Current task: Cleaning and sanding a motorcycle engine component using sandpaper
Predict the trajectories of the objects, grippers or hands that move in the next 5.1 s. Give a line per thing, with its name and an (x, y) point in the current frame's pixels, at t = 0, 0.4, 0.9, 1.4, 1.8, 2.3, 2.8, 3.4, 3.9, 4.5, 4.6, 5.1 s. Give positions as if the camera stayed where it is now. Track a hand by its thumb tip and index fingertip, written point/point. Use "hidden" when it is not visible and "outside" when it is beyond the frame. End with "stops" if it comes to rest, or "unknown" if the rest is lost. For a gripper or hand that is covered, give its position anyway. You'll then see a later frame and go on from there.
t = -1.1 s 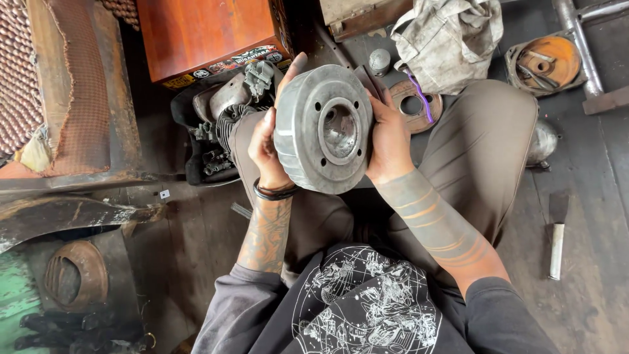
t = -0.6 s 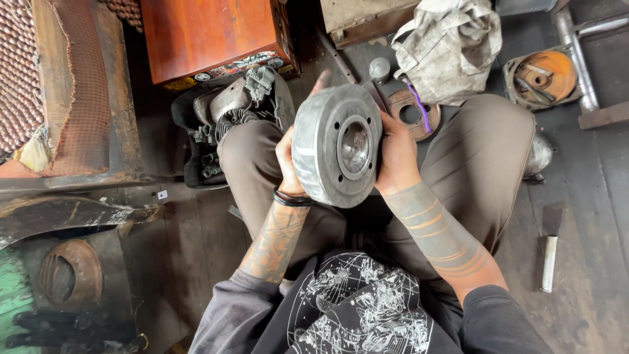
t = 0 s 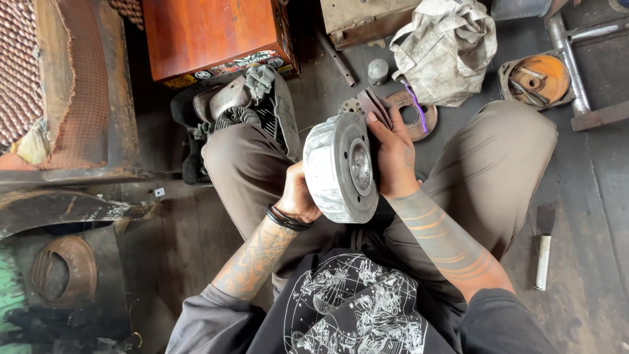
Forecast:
finned metal flywheel: (341, 168) (332, 191) (319, 165) (314, 155) (308, 153) (308, 162) (322, 148) (313, 151) (309, 149) (304, 153) (306, 157) (303, 151)
folded dark sandpaper: (374, 107) (389, 117) (332, 154) (310, 150) (312, 160) (325, 171) (345, 125) (329, 121) (336, 130) (331, 135) (330, 140) (329, 124)
left hand: (291, 146)/(308, 118) (275, 144)/(292, 122) (280, 142)/(298, 125) (278, 146)/(296, 132) (283, 148)/(299, 134) (288, 160)/(304, 148) (291, 142)/(307, 133) (289, 146)/(284, 100) (279, 150)/(290, 143) (277, 151)/(288, 140) (274, 151)/(285, 138) (274, 140)/(287, 118)
right hand: (369, 116)/(372, 95) (384, 125)/(387, 98) (346, 163)/(333, 156) (314, 160)/(317, 152) (326, 168)/(320, 156) (335, 186)/(323, 173) (324, 150)/(318, 130) (300, 149)/(319, 132) (308, 143)/(325, 123) (308, 157)/(325, 142) (307, 166)/(326, 152) (310, 138)/(327, 124)

